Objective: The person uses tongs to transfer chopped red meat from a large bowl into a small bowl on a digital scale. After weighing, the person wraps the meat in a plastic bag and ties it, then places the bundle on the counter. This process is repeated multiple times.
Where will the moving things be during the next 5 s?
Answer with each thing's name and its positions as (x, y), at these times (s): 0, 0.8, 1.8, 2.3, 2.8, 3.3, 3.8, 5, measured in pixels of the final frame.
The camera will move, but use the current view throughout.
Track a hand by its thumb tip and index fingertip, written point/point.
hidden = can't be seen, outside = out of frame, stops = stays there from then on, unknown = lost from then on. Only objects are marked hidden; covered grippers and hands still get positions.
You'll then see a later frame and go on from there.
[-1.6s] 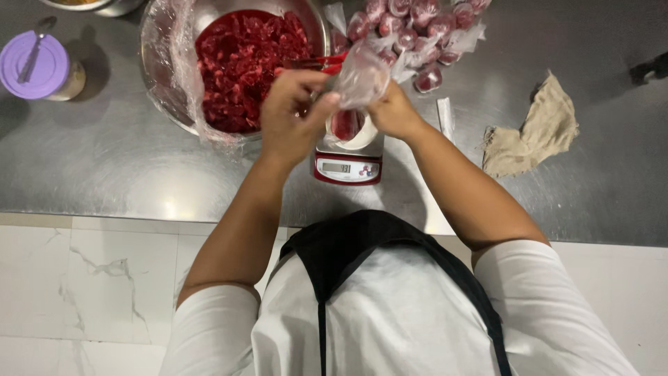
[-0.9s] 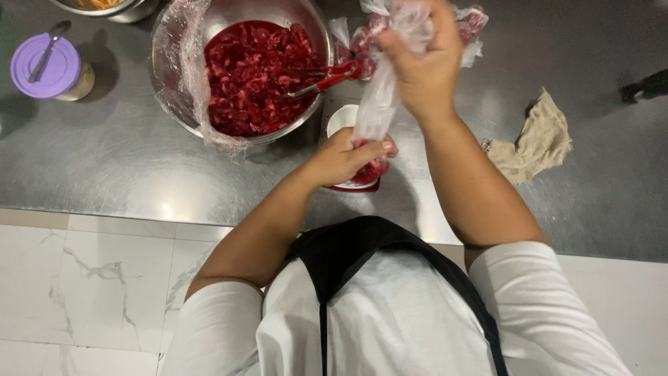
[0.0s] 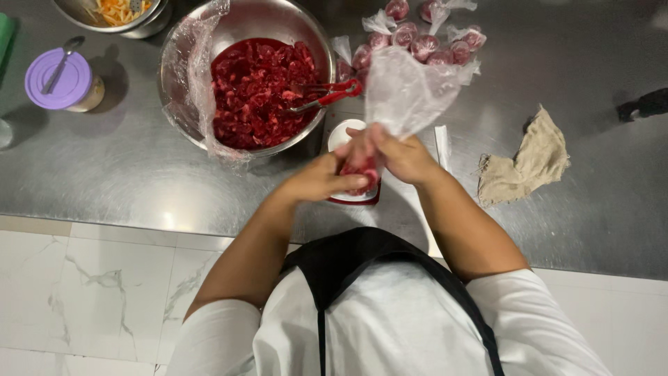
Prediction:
plastic bag of red meat: (367, 157) (353, 195) (356, 175) (336, 130) (347, 181) (356, 191) (369, 188) (353, 182)
left hand: (363, 178)/(366, 155) (238, 87)/(256, 84) (323, 166)/(315, 167) (344, 160)/(341, 160) (322, 159)/(331, 159) (345, 186)/(348, 175) (349, 190)/(359, 180) (338, 153)/(345, 144)
right hand: (374, 129)/(361, 152) (340, 190)/(347, 204) (357, 173)/(354, 171) (354, 139)/(353, 131) (356, 189)/(350, 166) (360, 194)/(353, 177) (372, 173)/(371, 169) (359, 172)/(359, 167)

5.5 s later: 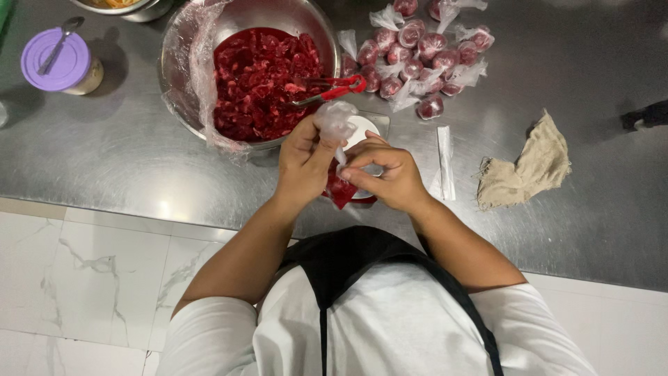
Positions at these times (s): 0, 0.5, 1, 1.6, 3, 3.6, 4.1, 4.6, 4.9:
plastic bag of red meat: (339, 175) (341, 155) (360, 158) (366, 165) (375, 153) (365, 159) (370, 168) (365, 158) (379, 160)
left hand: (334, 132)/(340, 131) (332, 128)/(333, 126) (350, 140)/(352, 132) (350, 154)/(351, 148) (336, 142)/(344, 143) (340, 128)/(350, 134) (341, 162)/(345, 155) (336, 145)/(326, 138) (329, 146)/(324, 138)
right hand: (346, 176)/(349, 168) (333, 169)/(343, 162) (344, 176)/(351, 146) (396, 139)/(394, 133) (417, 136)/(407, 121) (393, 150)/(367, 146) (415, 181)/(409, 170) (410, 148)/(411, 143) (437, 138)/(440, 147)

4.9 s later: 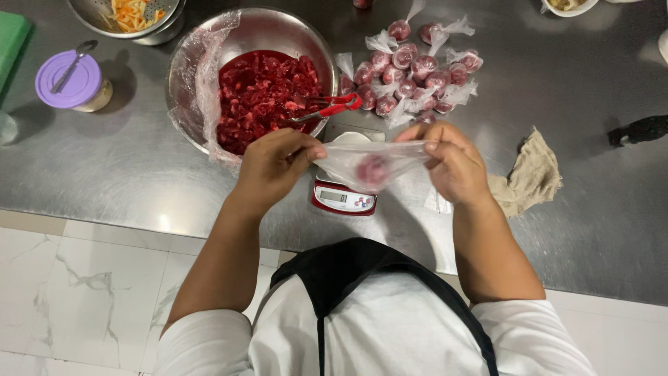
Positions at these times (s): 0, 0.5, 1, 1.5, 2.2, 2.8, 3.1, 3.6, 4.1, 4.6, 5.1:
plastic bag of red meat: (372, 167) (356, 191) (363, 192) (361, 192) (349, 199) (355, 196) (355, 189) (358, 122) (349, 147) (364, 183) (361, 188)
left hand: (325, 154)/(320, 147) (357, 187)/(355, 150) (373, 187)/(372, 200) (355, 182)/(357, 154) (301, 137)/(314, 127) (347, 202)/(337, 196) (351, 181)/(345, 184) (352, 151)/(356, 149) (350, 155)/(347, 156) (361, 183)/(366, 168) (362, 186)/(357, 176)
right hand: (425, 147)/(428, 155) (351, 187)/(352, 185) (376, 155)/(379, 120) (356, 192)/(342, 184) (337, 202)/(348, 213) (364, 200)/(362, 192) (356, 184)/(353, 176) (374, 142)/(368, 139) (358, 160)/(358, 154) (374, 185)/(374, 178) (370, 186)/(368, 179)

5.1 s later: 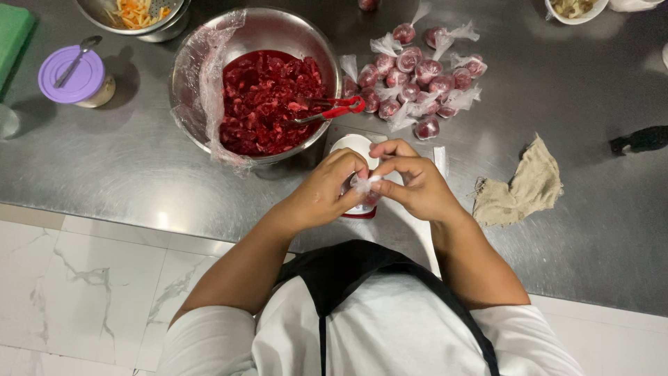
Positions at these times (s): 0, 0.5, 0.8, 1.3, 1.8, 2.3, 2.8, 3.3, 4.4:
plastic bag of red meat: (365, 189) (372, 181) (373, 197) (374, 187) (356, 187) (364, 189) (391, 176) hidden hidden
flat roll of plastic bags: (440, 164) (440, 164) (440, 164) (440, 164) (440, 164) (440, 164) (440, 164) (443, 178) (400, 153)
left hand: (367, 188)/(361, 177) (370, 179)/(368, 169) (366, 192)/(365, 184) (366, 174)/(368, 161) (353, 162)/(357, 164) (360, 179)/(355, 176) (339, 163)/(336, 151) (275, 160)/(271, 149) (367, 170)/(363, 164)
right hand: (374, 188)/(372, 180) (380, 165)/(380, 161) (377, 181)/(375, 177) (377, 178)/(378, 172) (370, 190)/(369, 185) (359, 204)/(366, 196) (392, 164)/(393, 156) (433, 194)/(453, 174) (360, 185)/(360, 148)

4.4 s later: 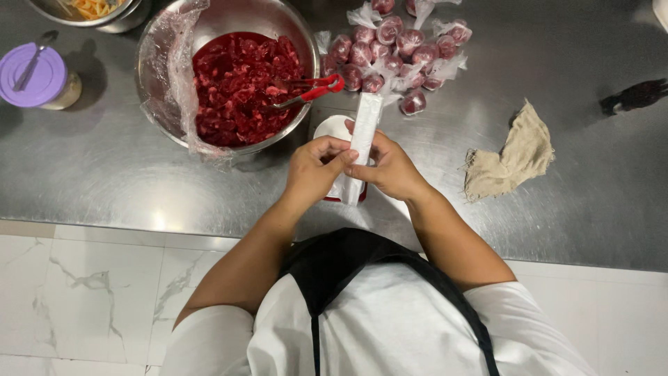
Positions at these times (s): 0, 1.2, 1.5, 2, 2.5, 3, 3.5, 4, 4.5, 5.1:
flat roll of plastic bags: (362, 146) (360, 156) (370, 163) (377, 169) (406, 157) (457, 114) hidden (477, 140) (448, 188) (448, 188)
empty clear plastic bag: hidden hidden (344, 140) (342, 145) (326, 137) (327, 127) (348, 141) (235, 119) (326, 210) (344, 203)
left hand: (355, 154)/(351, 147) (347, 157)/(341, 151) (341, 153)/(338, 143) (302, 133)/(309, 136) (254, 120)/(261, 135) (239, 120)/(246, 131) (263, 130)/(267, 134) (159, 127)/(168, 141) (293, 199)/(291, 166) (316, 188)/(310, 184)
right hand: (349, 171)/(346, 131) (358, 167)/(355, 140) (359, 165)/(355, 148) (382, 156)/(382, 130) (400, 144)/(396, 131) (435, 117)/(423, 118) (441, 114)/(439, 133) (482, 129)/(490, 140) (384, 168)/(391, 151) (411, 157)/(418, 146)

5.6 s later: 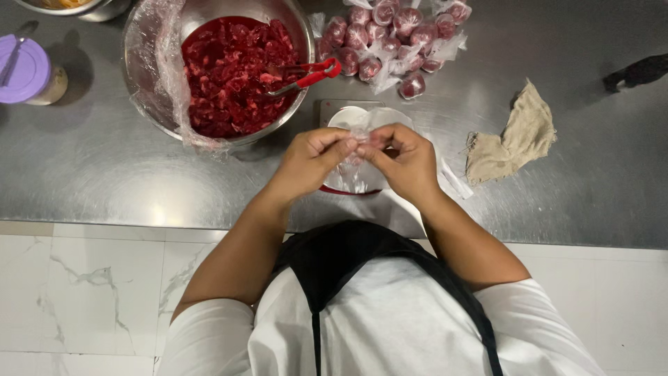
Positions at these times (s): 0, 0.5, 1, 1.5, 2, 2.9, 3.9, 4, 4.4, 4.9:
empty clear plastic bag: (360, 151) (348, 124) (345, 136) (353, 126) (351, 132) (346, 137) (355, 131) (350, 129) (346, 131) (339, 138)
small white bowl: (351, 123) (351, 123) (351, 123) (351, 123) (348, 132) (344, 135) (354, 131) (349, 129) (346, 131) (341, 138)
left hand: (350, 140)/(361, 138) (290, 99)/(291, 106) (314, 117)/(320, 100) (339, 150)/(334, 112) (334, 137)/(336, 120) (315, 142)/(317, 124) (328, 147)/(324, 135) (327, 144)/(321, 131) (334, 165)/(319, 122) (212, 143)/(190, 130)
right hand: (363, 149)/(370, 138) (400, 126)/(399, 110) (376, 153)/(372, 122) (367, 153)/(364, 128) (369, 155)/(367, 134) (375, 147)/(372, 120) (370, 163)/(379, 155) (359, 160)/(371, 136) (342, 165)/(350, 134) (286, 88)/(286, 63)

